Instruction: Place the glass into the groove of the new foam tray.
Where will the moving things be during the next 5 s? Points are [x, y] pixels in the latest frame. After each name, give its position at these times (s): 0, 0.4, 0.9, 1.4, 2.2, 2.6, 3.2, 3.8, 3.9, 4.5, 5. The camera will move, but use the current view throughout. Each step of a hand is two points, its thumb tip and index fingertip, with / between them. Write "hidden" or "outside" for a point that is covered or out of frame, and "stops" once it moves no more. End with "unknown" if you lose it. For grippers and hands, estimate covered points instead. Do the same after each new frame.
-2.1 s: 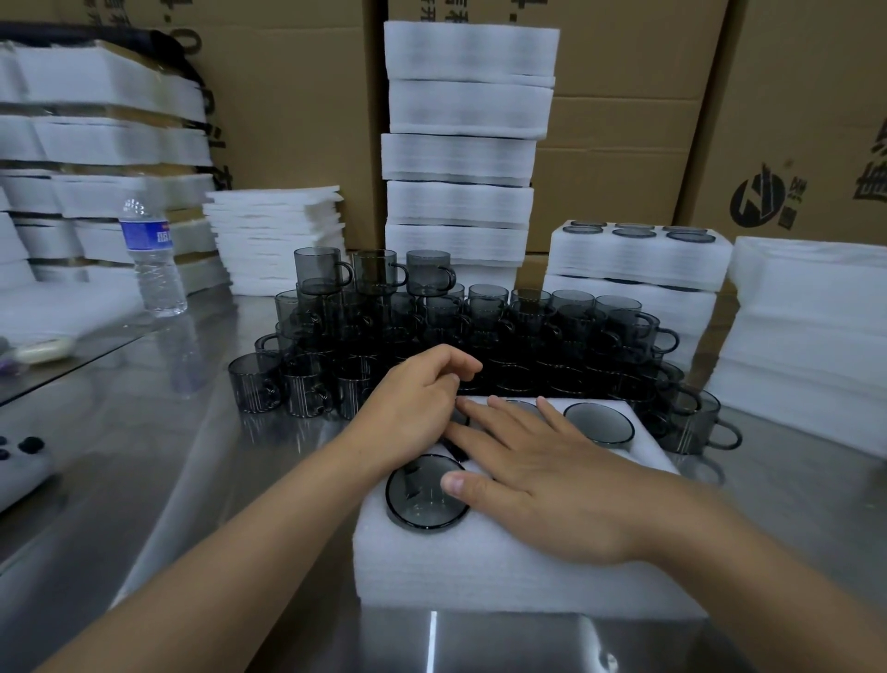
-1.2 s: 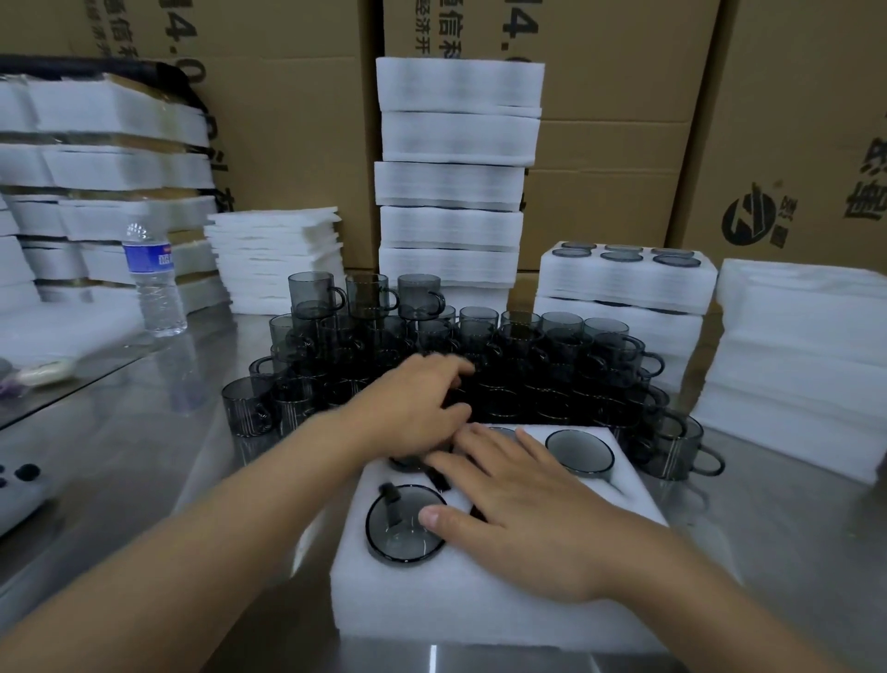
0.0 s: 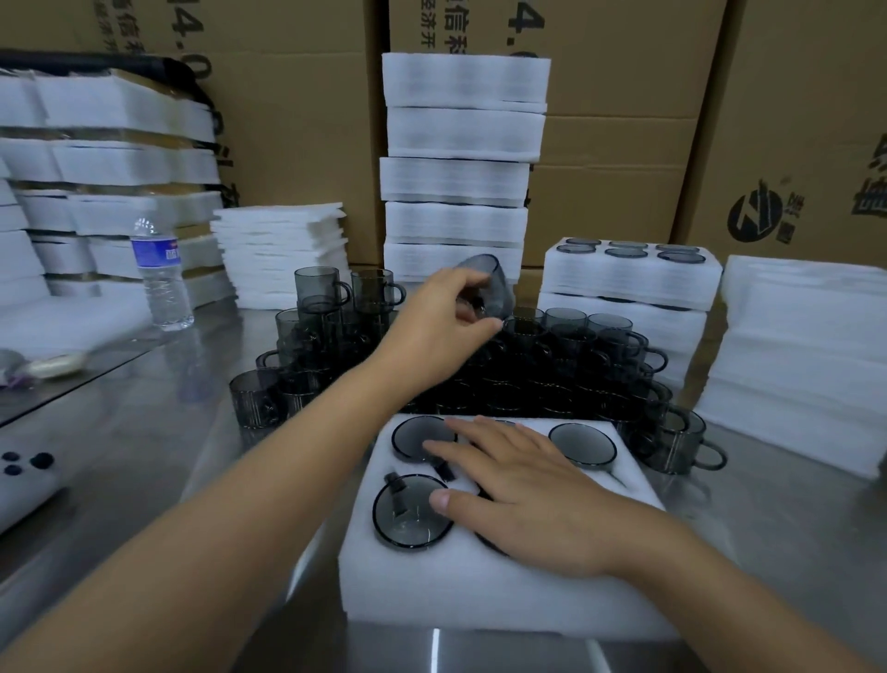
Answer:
smoky glass mug: [484, 287] [454, 335] [481, 350] [530, 390] [530, 377] [533, 378] [534, 377] [536, 378] [535, 378] [541, 371] [508, 395]
left hand: [499, 316]/[489, 270] [468, 360]/[458, 324] [490, 379]/[488, 338] [530, 430]/[545, 374] [524, 442]/[518, 336] [529, 445]/[518, 337] [533, 445]/[519, 339] [532, 446]/[520, 338] [531, 445]/[521, 339] [517, 402]/[514, 338] [463, 353]/[466, 358]
right hand: [429, 490]/[413, 429] [438, 466]/[421, 439] [560, 350]/[544, 361] [555, 345]/[549, 353] [560, 360]/[558, 346] [563, 358]/[554, 348] [560, 357]/[551, 352] [563, 358]/[546, 354] [563, 358]/[546, 355] [567, 354]/[558, 353] [531, 381]/[526, 338]

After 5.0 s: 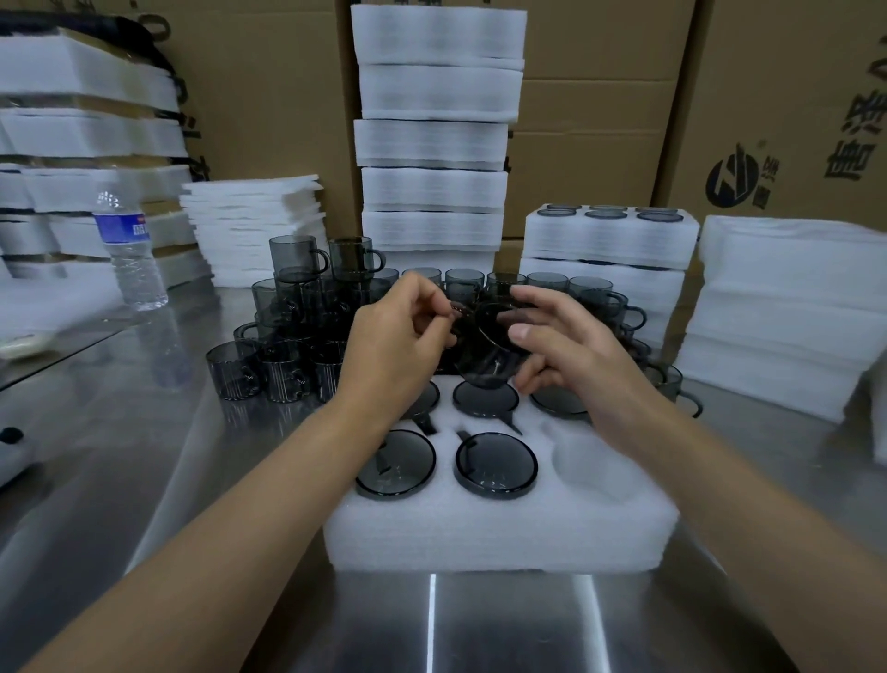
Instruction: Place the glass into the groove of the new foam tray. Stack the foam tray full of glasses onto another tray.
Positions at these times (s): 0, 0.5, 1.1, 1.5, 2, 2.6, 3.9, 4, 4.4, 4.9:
white foam tray with glasses: [500, 477] [500, 477] [500, 477] [500, 477] [500, 477] [500, 477] [490, 478] [492, 475] [566, 310] [639, 152]
smoky glass mug: [488, 347] [494, 360] [587, 429] [596, 446] [597, 452] [596, 477] [582, 461] [588, 464] [694, 265] [720, 120]
left hand: [442, 311]/[445, 312] [461, 316]/[450, 316] [440, 280]/[463, 317] [439, 285]/[462, 322] [441, 288]/[463, 321] [454, 300]/[469, 339] [446, 491]/[412, 465] [423, 568]/[386, 489] [488, 384]/[493, 333] [571, 160]/[580, 137]
right hand: [510, 331]/[505, 291] [462, 398]/[479, 324] [587, 440]/[539, 383] [612, 501]/[545, 409] [525, 361]/[500, 324] [479, 403]/[472, 361] [544, 468]/[588, 477] [553, 538]/[577, 473] [680, 389]/[696, 319] [702, 161]/[721, 110]

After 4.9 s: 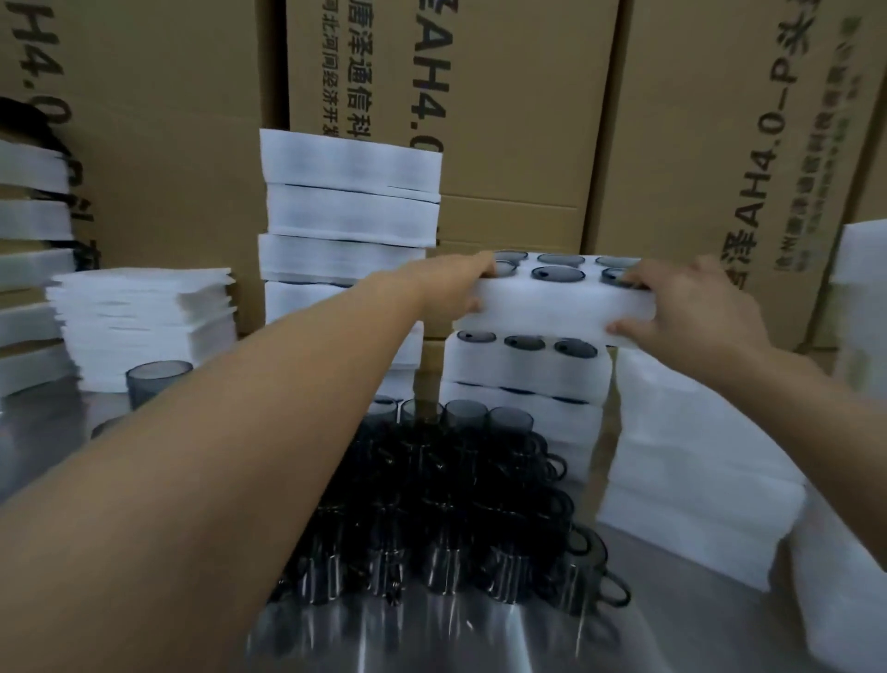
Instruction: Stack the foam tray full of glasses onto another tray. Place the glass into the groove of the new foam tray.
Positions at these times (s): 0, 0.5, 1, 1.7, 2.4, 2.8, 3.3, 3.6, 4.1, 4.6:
white foam tray with glasses: [552, 294] [518, 317] [515, 320] [522, 319] [515, 334] stops
white six-groove foam tray: [700, 402] [700, 402] [700, 402] [700, 402] [693, 374] [635, 425] [415, 631] outside outside outside
smoky glass mug: [622, 278] [570, 301] [565, 303] [572, 303] stops
left hand: [484, 300]/[493, 276] [463, 315]/[473, 299] [445, 315]/[466, 291] [437, 341]/[470, 283] [396, 508]/[430, 442] [248, 580]/[291, 534] [98, 513]/[140, 475] [162, 501]/[191, 488] [268, 570]/[285, 583] [283, 580]/[297, 596]
right hand: [609, 316]/[623, 268] [569, 327]/[575, 295] [564, 327]/[567, 297] [572, 334]/[597, 292] [667, 407]/[734, 387] [633, 532]/[698, 464] outside outside outside [298, 643]/[301, 625]

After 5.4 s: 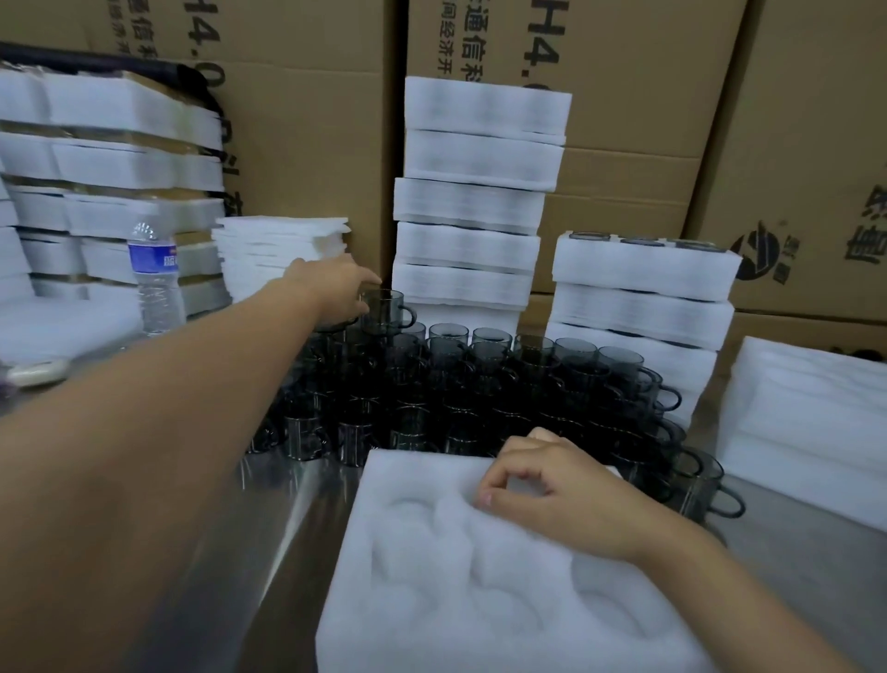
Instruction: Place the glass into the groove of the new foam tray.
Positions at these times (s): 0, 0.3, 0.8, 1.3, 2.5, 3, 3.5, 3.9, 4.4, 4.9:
smoky glass mug: [384, 311] [386, 312] [451, 307] [515, 402] [527, 384] [516, 392] [522, 397] [520, 396] [523, 410] [522, 411]
left hand: [365, 302]/[378, 274] [365, 311]/[376, 291] [426, 318]/[428, 304] [484, 403]/[490, 391] [483, 382]/[492, 377] [484, 373]/[497, 386] [493, 388]/[496, 383] [497, 395]/[490, 382] [521, 454]/[499, 394] [542, 462]/[528, 379]
right hand: [469, 498]/[475, 512] [469, 495]/[472, 510] [485, 461]/[495, 468] [537, 419]/[533, 413] [554, 396]/[553, 399] [512, 449]/[523, 453] [515, 455]/[520, 454] [530, 445]/[528, 443] [557, 414]/[560, 396] [559, 398]/[564, 402]

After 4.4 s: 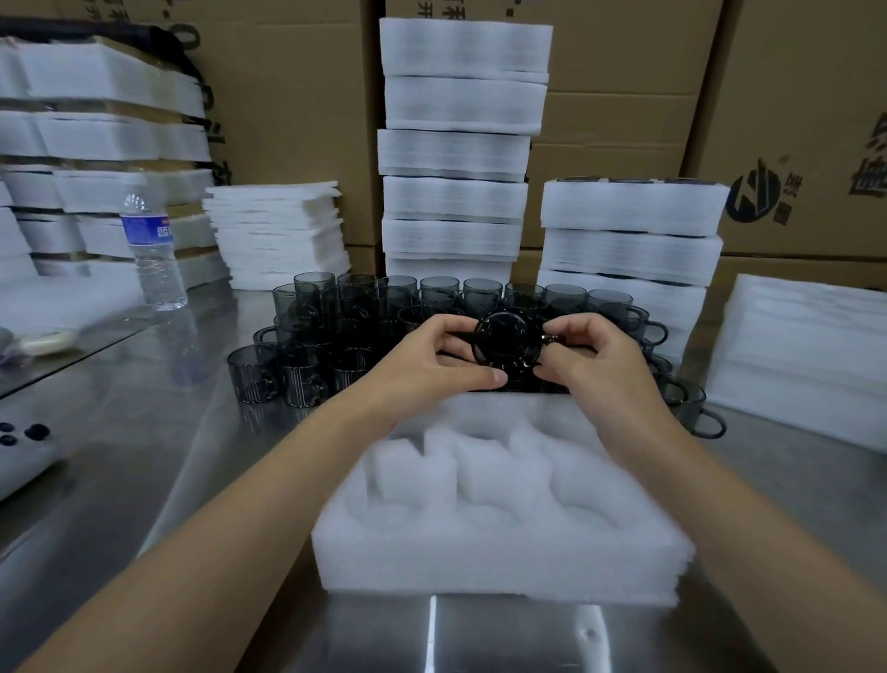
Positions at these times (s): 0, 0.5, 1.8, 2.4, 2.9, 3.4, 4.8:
smoky glass mug: [506, 341] [502, 339] [522, 336] [503, 321] [407, 350] [402, 395] hidden
left hand: [505, 383]/[485, 331] [523, 385]/[509, 312] [514, 365]/[506, 319] [495, 349]/[480, 320] [390, 304]/[441, 331] [416, 342]/[436, 368] [482, 415]/[498, 385]
right hand: [540, 346]/[541, 327] [540, 328]/[543, 330] [550, 311]/[540, 307] [503, 329]/[505, 298] [488, 361]/[501, 371] [491, 363]/[492, 375] [483, 368]/[487, 395]

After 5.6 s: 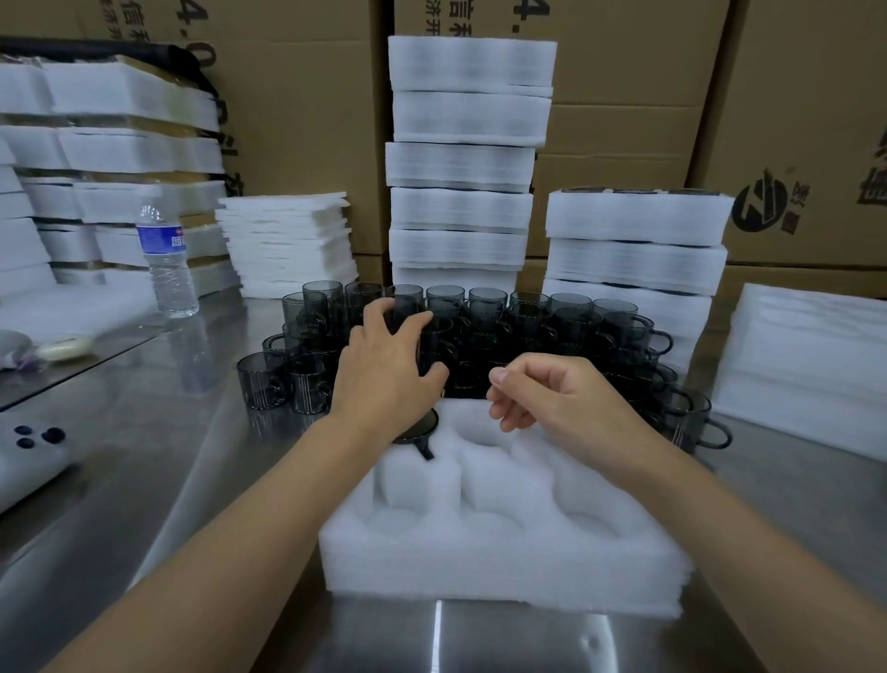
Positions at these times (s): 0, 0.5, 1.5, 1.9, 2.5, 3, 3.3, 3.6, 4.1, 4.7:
smoky glass mug: [432, 344] [427, 351] [500, 349] [517, 360] [506, 362] [501, 359] [502, 359] [502, 358] [502, 360] [495, 358]
left hand: [439, 358]/[423, 305] [426, 355]/[419, 339] [497, 390]/[492, 313] [504, 414]/[518, 307] [517, 402]/[498, 319] [522, 403]/[491, 321] [522, 402]/[489, 319] [519, 402]/[489, 319] [520, 404]/[490, 320] [508, 393]/[497, 314]
right hand: [488, 369]/[486, 404] [488, 372]/[487, 405] [524, 335]/[532, 329] [534, 318]/[545, 318] [551, 311]/[549, 316] [535, 322]/[537, 322] [533, 323]/[533, 320] [533, 325]/[533, 319] [532, 323]/[537, 316] [529, 326]/[537, 324]

